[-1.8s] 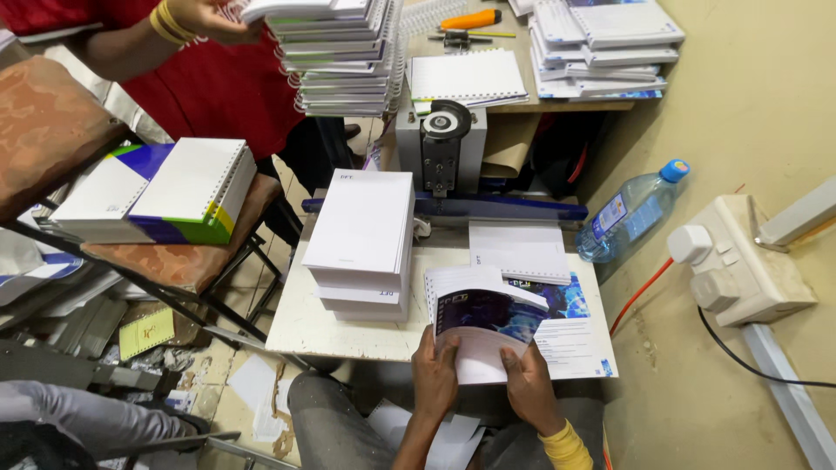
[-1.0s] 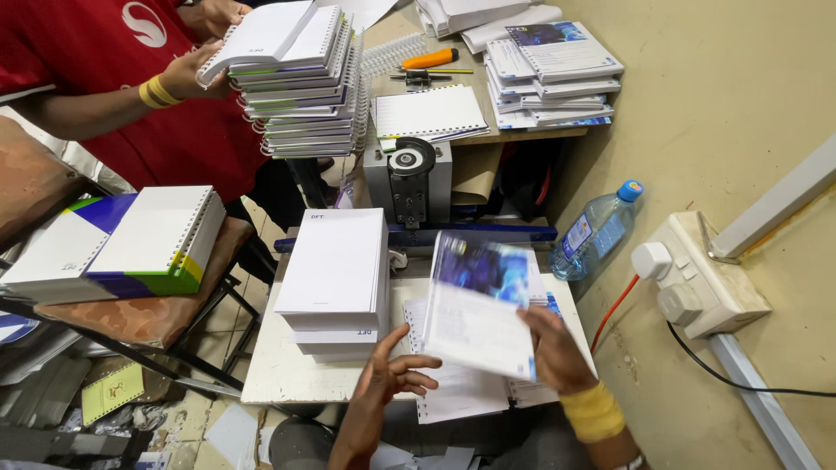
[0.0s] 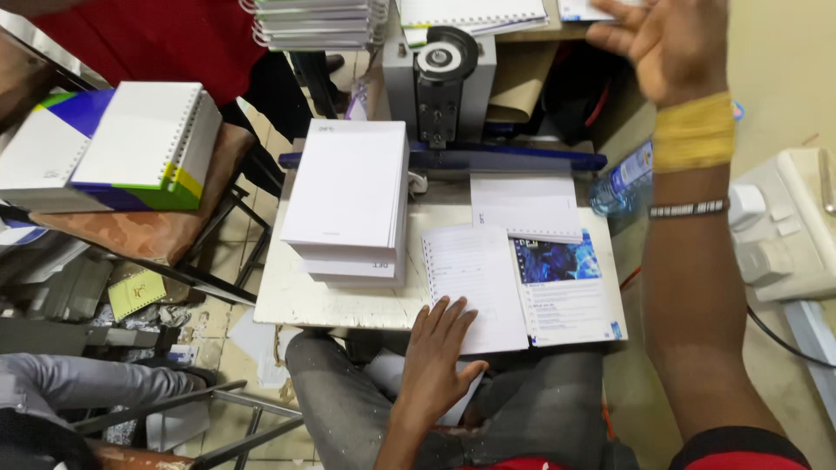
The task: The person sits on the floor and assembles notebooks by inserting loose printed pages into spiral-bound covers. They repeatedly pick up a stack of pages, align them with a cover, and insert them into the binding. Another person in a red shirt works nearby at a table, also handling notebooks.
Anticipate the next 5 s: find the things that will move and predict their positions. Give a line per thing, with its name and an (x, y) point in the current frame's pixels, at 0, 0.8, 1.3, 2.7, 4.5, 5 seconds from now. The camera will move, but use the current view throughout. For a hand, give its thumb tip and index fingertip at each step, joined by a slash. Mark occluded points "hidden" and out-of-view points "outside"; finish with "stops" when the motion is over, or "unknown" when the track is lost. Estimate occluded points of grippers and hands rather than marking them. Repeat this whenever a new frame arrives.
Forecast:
white punched page stack: hidden (479, 292) (479, 283) (473, 288) (491, 320) (456, 318)
white lined punched sheet: (473, 287) (475, 468) (481, 465) stops
left hand: (490, 372)/(477, 322) (489, 436)/(491, 442) (482, 299)/(467, 319) (458, 299)/(466, 290) (411, 292)/(491, 282) (413, 326)/(418, 304)
right hand: (639, 9)/(608, 18) (531, 328)/(533, 306) (492, 361)/(488, 341) (506, 298)/(498, 284) (525, 340)/(502, 326) (537, 348)/(516, 345)

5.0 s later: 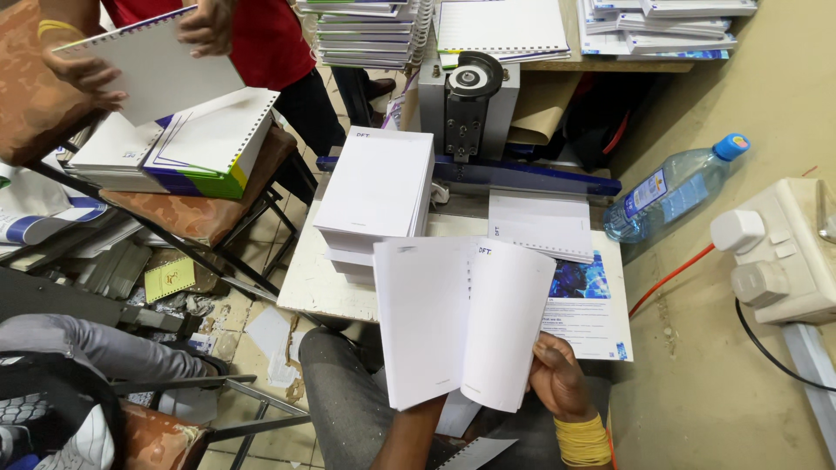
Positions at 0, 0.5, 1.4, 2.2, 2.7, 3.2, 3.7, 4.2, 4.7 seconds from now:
white punched page stack: (464, 322) (472, 332) (467, 329) (499, 305) (480, 300) (472, 323) (473, 325) (468, 329) (488, 296)
blue and white printed cover sheet: (583, 304) (583, 304) (583, 304) (583, 304) (583, 304) (573, 312) (572, 291) (467, 321) (488, 294)
left hand: (422, 326)/(429, 304) (419, 332)/(421, 324) (435, 330)/(474, 311) (478, 311)/(464, 292) (454, 317)/(450, 331) (452, 325)/(454, 332) (450, 327)/(444, 320) (453, 323)/(457, 329) (463, 300)/(460, 290)
right hand: (538, 354)/(519, 350) (535, 371)/(515, 352) (519, 360)/(503, 343) (522, 319)/(535, 338) (521, 351)/(518, 322) (580, 371)/(575, 362) (574, 349)/(575, 330) (467, 387)/(462, 373) (524, 315)/(522, 291)

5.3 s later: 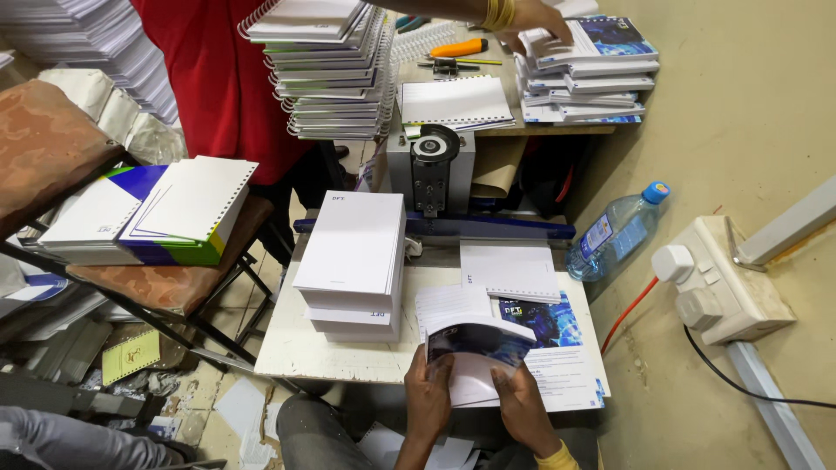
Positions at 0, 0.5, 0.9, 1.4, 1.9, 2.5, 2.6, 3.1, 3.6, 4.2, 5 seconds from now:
white punched page stack: (475, 355) (480, 351) (501, 364) (566, 3) hidden hidden hidden hidden hidden hidden hidden
blue and white printed cover sheet: (475, 352) (480, 348) (501, 364) (567, 2) hidden hidden hidden hidden hidden hidden hidden
white lined punched sheet: (453, 305) (453, 305) (453, 305) (453, 305) (453, 305) (459, 322) (458, 325) (481, 460) (450, 455) stops
white punched page stack: hidden hidden hidden hidden hidden hidden hidden (462, 342) (454, 338) (455, 343) (477, 361)
left hand: (452, 360)/(447, 350) (464, 362)/(462, 355) (430, 344)/(450, 342) (438, 372)/(445, 373) (446, 390)/(438, 372) (497, 397)/(473, 363) (492, 386)/(468, 348) outside (458, 346)/(461, 359) (444, 343)/(453, 344) (447, 354)/(446, 353)
right hand: (495, 376)/(491, 361) (517, 423)/(505, 390) (543, 365)/(540, 370) (597, 25)/(593, 20) unknown

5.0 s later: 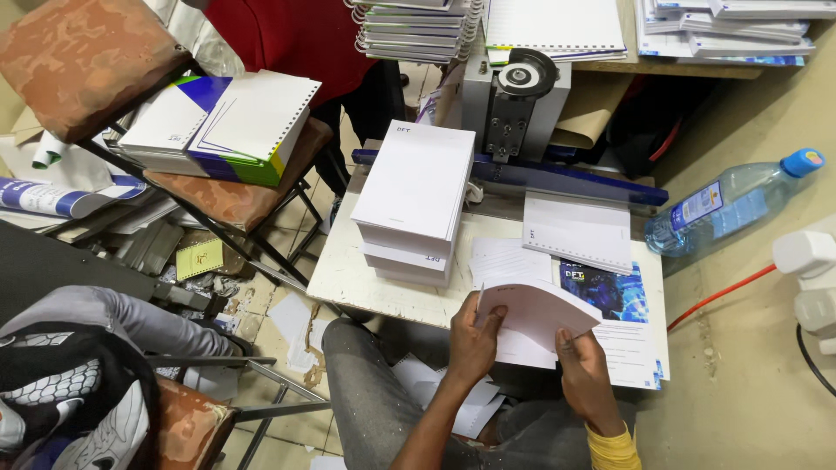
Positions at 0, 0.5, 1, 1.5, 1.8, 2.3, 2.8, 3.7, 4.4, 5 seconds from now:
white punched page stack: (533, 320) (521, 328) (514, 332) (489, 336) (492, 340) (495, 342) (496, 344) (526, 347) (499, 356) (502, 356)
left hand: (506, 309)/(502, 307) (475, 292)/(534, 291) (462, 302)/(522, 303) (463, 324)/(456, 315) (455, 328)/(465, 314) (450, 325)/(441, 321) (466, 325)/(460, 317) (480, 307)/(546, 313) (455, 349)/(505, 347) (454, 353)/(470, 356)
right hand: (565, 340)/(557, 349) (554, 347)/(553, 334) (546, 347)/(530, 342) (554, 356)/(535, 341) (554, 367)/(533, 350) (556, 369)/(545, 344) (557, 375)/(540, 354) (559, 356)/(537, 346) (543, 392)/(529, 401) (562, 384)/(539, 368)

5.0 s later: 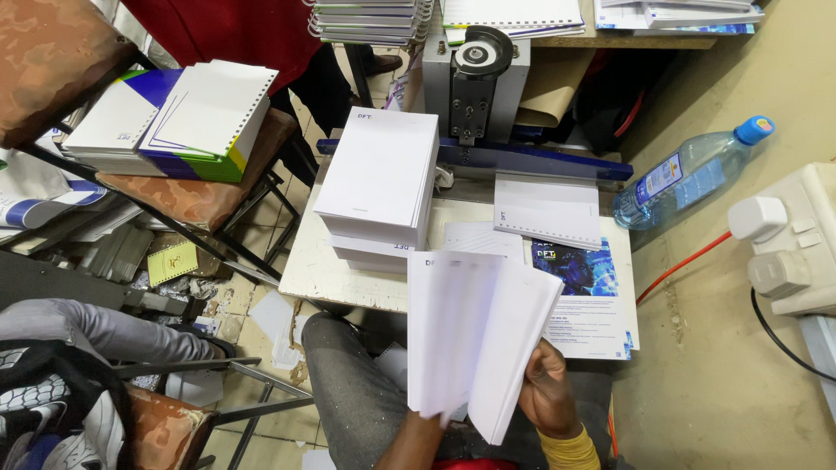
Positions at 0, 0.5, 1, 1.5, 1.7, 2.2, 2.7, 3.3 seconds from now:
white punched page stack: (478, 339) (475, 342) (506, 323) (490, 291) (474, 319) stops
blue and white printed cover sheet: (581, 298) (581, 298) (581, 298) (581, 298) (582, 298) (583, 302) (589, 286) (545, 297)
left hand: (433, 340)/(448, 341) (426, 351)/(441, 337) (471, 292)/(460, 300) (459, 303)/(458, 304) (448, 315)/(442, 309) (450, 322)/(453, 317) (441, 323)/(445, 325) (450, 322)/(436, 313)
right hand: (535, 363)/(513, 349) (547, 356)/(506, 344) (546, 345)/(542, 315) (523, 344)/(527, 306) (570, 375)/(567, 328) (585, 377)/(575, 347) (611, 334)/(607, 328) (564, 321)/(577, 344)

